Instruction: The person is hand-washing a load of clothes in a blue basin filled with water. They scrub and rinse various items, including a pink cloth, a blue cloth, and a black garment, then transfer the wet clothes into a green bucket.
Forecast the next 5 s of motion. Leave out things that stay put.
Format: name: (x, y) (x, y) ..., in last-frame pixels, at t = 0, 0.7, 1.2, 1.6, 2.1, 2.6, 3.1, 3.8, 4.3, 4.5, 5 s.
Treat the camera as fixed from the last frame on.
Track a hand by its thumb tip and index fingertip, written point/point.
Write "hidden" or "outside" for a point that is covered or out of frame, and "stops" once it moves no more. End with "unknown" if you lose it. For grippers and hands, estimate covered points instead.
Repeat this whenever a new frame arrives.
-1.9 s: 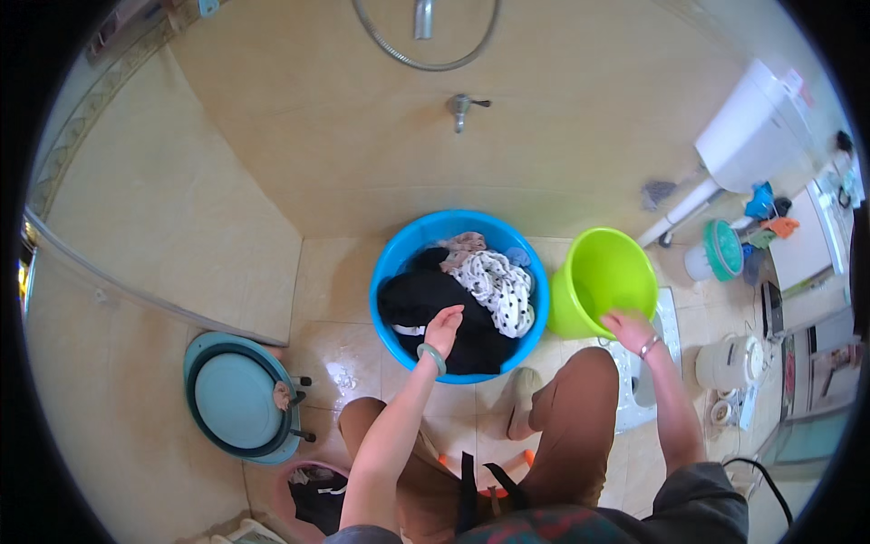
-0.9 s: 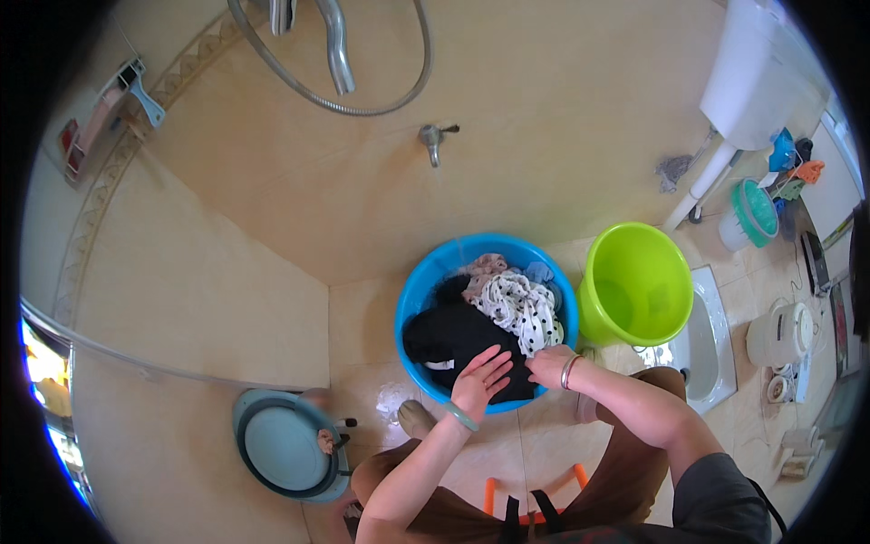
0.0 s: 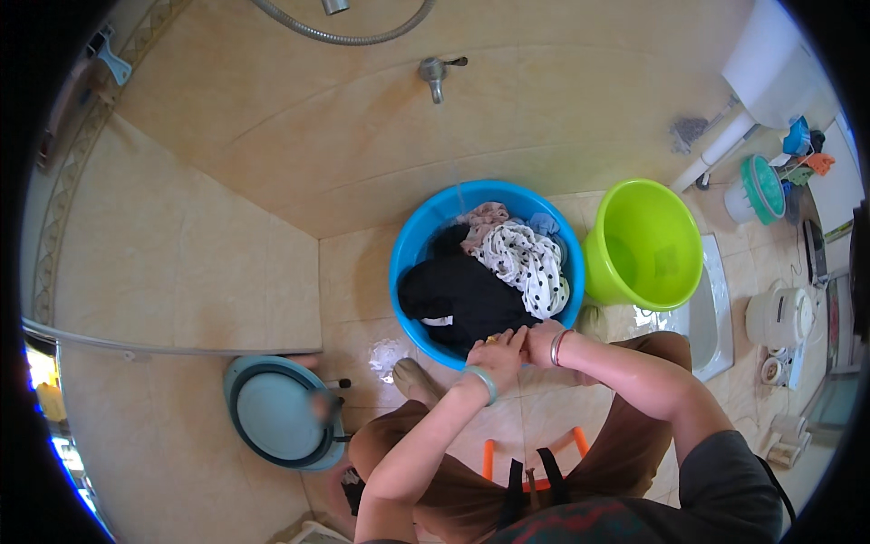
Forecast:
white polka-dot garment: (526, 265) (526, 265) (526, 265) (526, 265) (526, 269) (528, 305) (522, 303) (521, 304) (521, 305) (522, 306) (532, 308)
black garment: (455, 290) (455, 290) (455, 290) (455, 290) (455, 290) (463, 271) (451, 273) (449, 283) (449, 289) (448, 290) (464, 286)
left hand: (524, 354)/(519, 328) (518, 338)/(504, 286) (498, 337)/(501, 306) (496, 332)/(503, 308) (495, 331)/(503, 311) (495, 338)/(495, 305) (490, 348)/(478, 302) unknown
right hand: (526, 362)/(527, 350) (515, 332)/(511, 286) (516, 326)/(511, 310) (515, 329)/(511, 312) (489, 273)/(483, 255) (524, 349)/(517, 327) (522, 339)/(518, 335) (520, 348)/(517, 329) (521, 349)/(519, 335) (521, 347)/(518, 335) (525, 351)/(534, 337)

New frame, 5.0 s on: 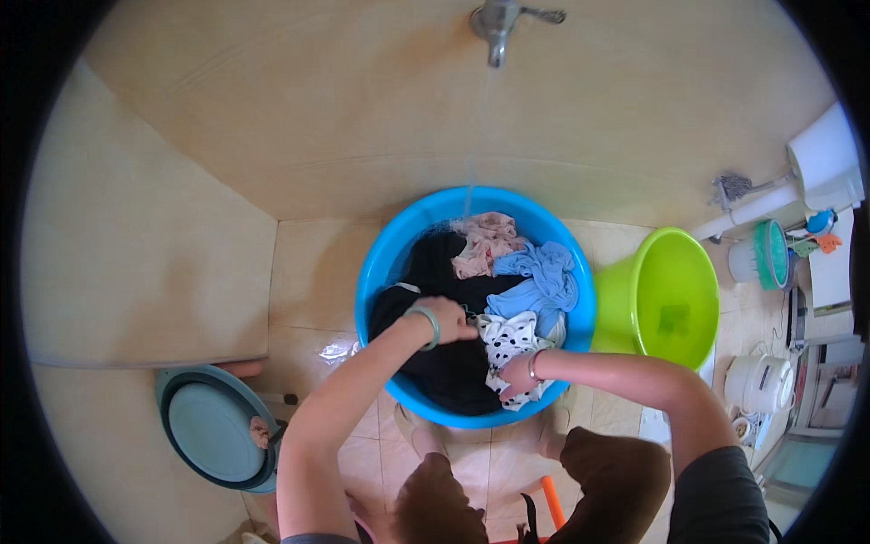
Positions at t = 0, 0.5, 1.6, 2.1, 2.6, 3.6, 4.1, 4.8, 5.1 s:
pink cloth: (485, 242) (468, 243) (506, 259) (491, 260) (494, 255) (433, 247) (434, 252) (415, 269) (437, 275)
white polka-dot garment: (514, 352) (497, 362) stops
black garment: (438, 320) (432, 328) (434, 324) (430, 337) (422, 333) (404, 329) stops
left hand: (476, 338)/(459, 332) (453, 266)/(439, 240) (437, 281)/(440, 266) (470, 277)/(457, 280) (467, 286)/(460, 257) (433, 253)/(417, 247) (417, 243)/(420, 238) (419, 270)/(427, 273) (411, 263)/(424, 259)
right hand: (501, 403)/(510, 383) (464, 271)/(461, 239) (502, 268)/(505, 262) (497, 265)/(501, 255) (498, 246)/(507, 244) (459, 263)/(465, 238) (447, 279)/(443, 271) (408, 281)/(413, 279) (448, 242)/(456, 244)

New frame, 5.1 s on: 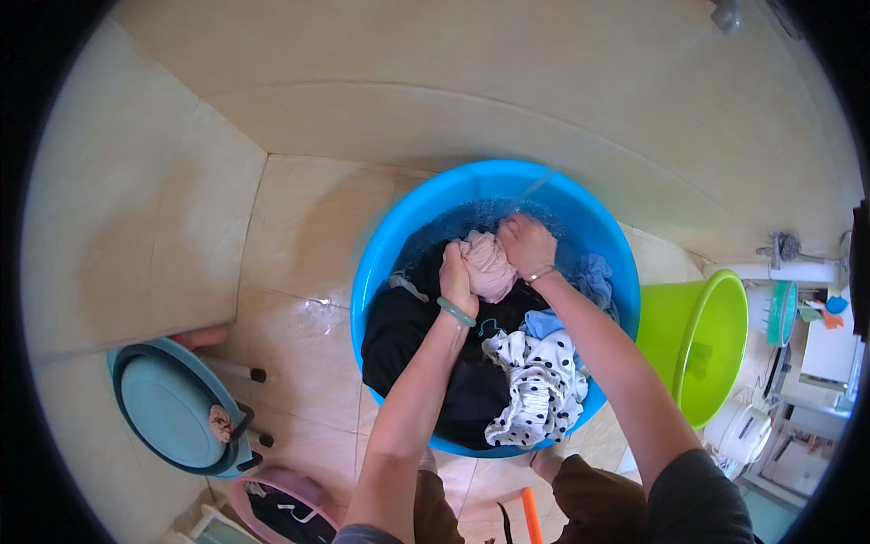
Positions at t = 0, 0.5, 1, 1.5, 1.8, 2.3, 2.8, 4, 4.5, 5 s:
pink cloth: (485, 265) (492, 240) (486, 273) (478, 258) (493, 270) (486, 246) (478, 262) (479, 245) (486, 253) (484, 262)
left hand: (450, 239)/(466, 234) (470, 228)/(461, 214) (489, 237)/(486, 217) (464, 251)/(481, 253) (463, 246)/(477, 243) (488, 241)/(470, 222) (475, 238)/(487, 229) (485, 242)/(453, 216) (473, 221)/(485, 216) (456, 237)/(482, 243)
right hand: (503, 223)/(511, 226) (509, 244)/(518, 236) (463, 343)/(463, 335) (453, 271)/(461, 272) (494, 226)/(499, 233) (506, 253)/(515, 238) (471, 327)/(463, 317) (511, 251)/(508, 227) (506, 267)/(493, 258) (434, 301)/(451, 294)

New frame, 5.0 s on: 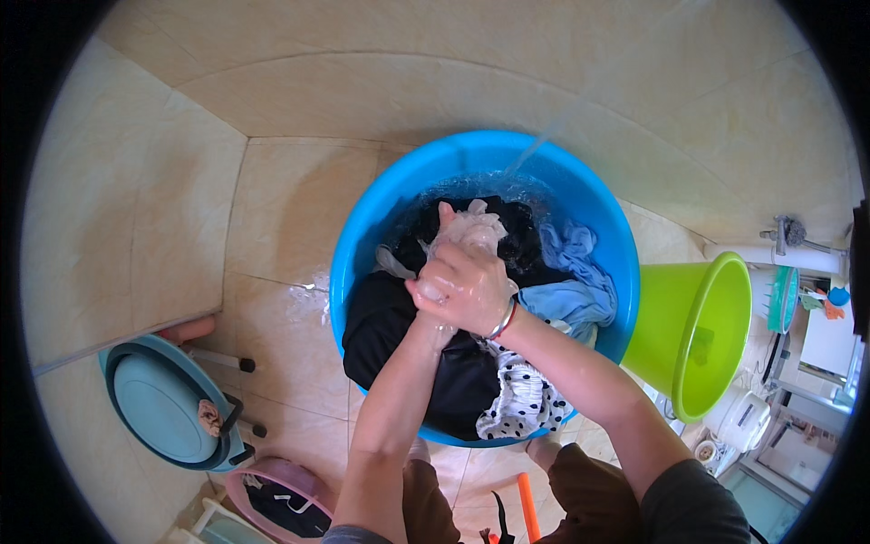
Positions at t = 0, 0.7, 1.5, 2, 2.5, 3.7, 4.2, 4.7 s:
pink cloth: (469, 242) (488, 223) (471, 246) (465, 240) (494, 231) (478, 241) (486, 252) (480, 223)
left hand: (439, 216)/(467, 222) (486, 224)/(444, 195) (453, 209)/(466, 195) (452, 217)/(469, 225) (474, 225)/(443, 204) (463, 215)/(474, 232) (466, 222)/(472, 221) (470, 224)/(449, 201)
right hand: (415, 286)/(433, 277) (516, 209)/(528, 198) (455, 319)/(452, 299) (430, 267)/(441, 262) (528, 199)/(539, 180) (416, 311)/(424, 299) (506, 216)/(511, 221) (507, 223)/(513, 207)

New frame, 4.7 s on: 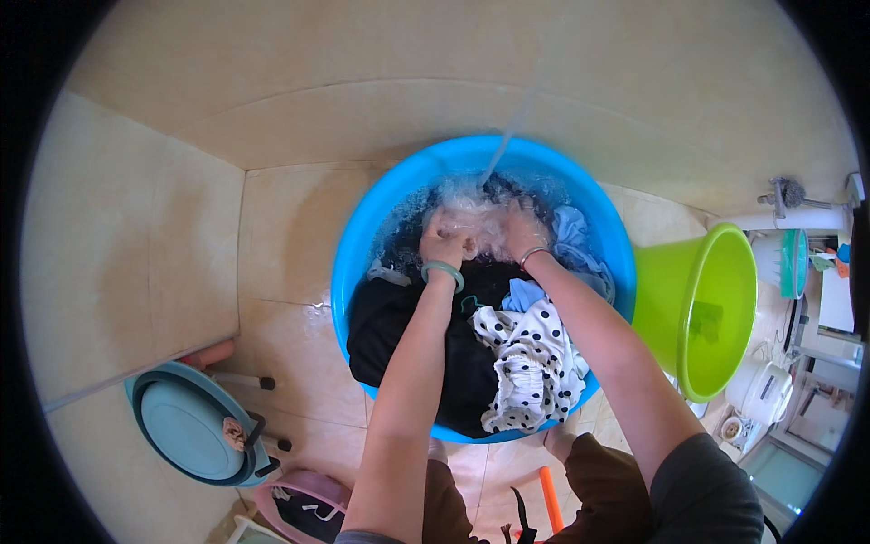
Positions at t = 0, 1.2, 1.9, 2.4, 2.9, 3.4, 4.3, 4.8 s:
pink cloth: (476, 226) (477, 258) (496, 217) (472, 227) (509, 226) (521, 259) (507, 296) (512, 266)
left hand: (466, 227)/(445, 208) (445, 225)/(460, 223) (495, 244)/(488, 222) (493, 248)/(486, 210) (456, 237)/(467, 233) (495, 258)/(509, 236) (495, 253)/(474, 219) (506, 243)/(487, 228)
right hand: (502, 223)/(507, 207) (500, 216)/(502, 226) (522, 255)/(516, 205) (490, 242)/(488, 208) (533, 237)/(530, 208) (557, 210)/(549, 184) (510, 261)/(512, 248) (538, 238)/(531, 227)

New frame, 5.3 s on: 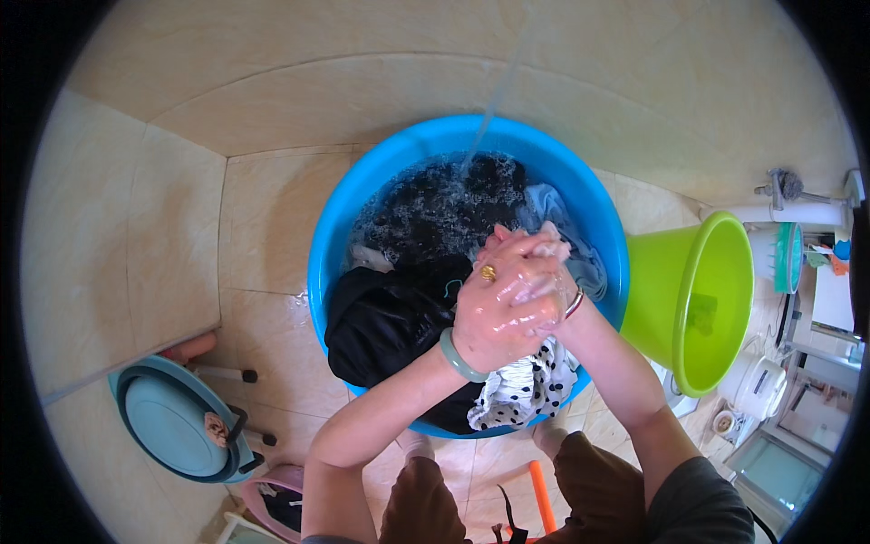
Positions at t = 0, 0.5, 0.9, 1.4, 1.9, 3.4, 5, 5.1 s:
pink cloth: (534, 253) (520, 294) (522, 307) (574, 252) (746, 317) hidden hidden hidden
light blue cloth: (565, 238) (565, 238) (565, 238) (565, 238) (565, 238) (573, 260) (439, 196) (444, 195)
black garment: (402, 321) (402, 321) (402, 321) (402, 321) (402, 321) (420, 318) (406, 322) (406, 322)
left hand: (555, 302)/(555, 297) (544, 359)/(563, 360) (541, 360)/(557, 361) (519, 224)/(523, 228) (757, 302)/(737, 301) (459, 293)/(455, 263) (470, 210)/(469, 196) (466, 206)/(464, 196)
right hand: (523, 228)/(497, 239) (469, 281)/(482, 296) (466, 291)/(482, 303) (648, 214)/(593, 214) (786, 281)/(754, 277) (556, 278)/(561, 261) (507, 223)/(501, 198) (510, 215)/(501, 195)

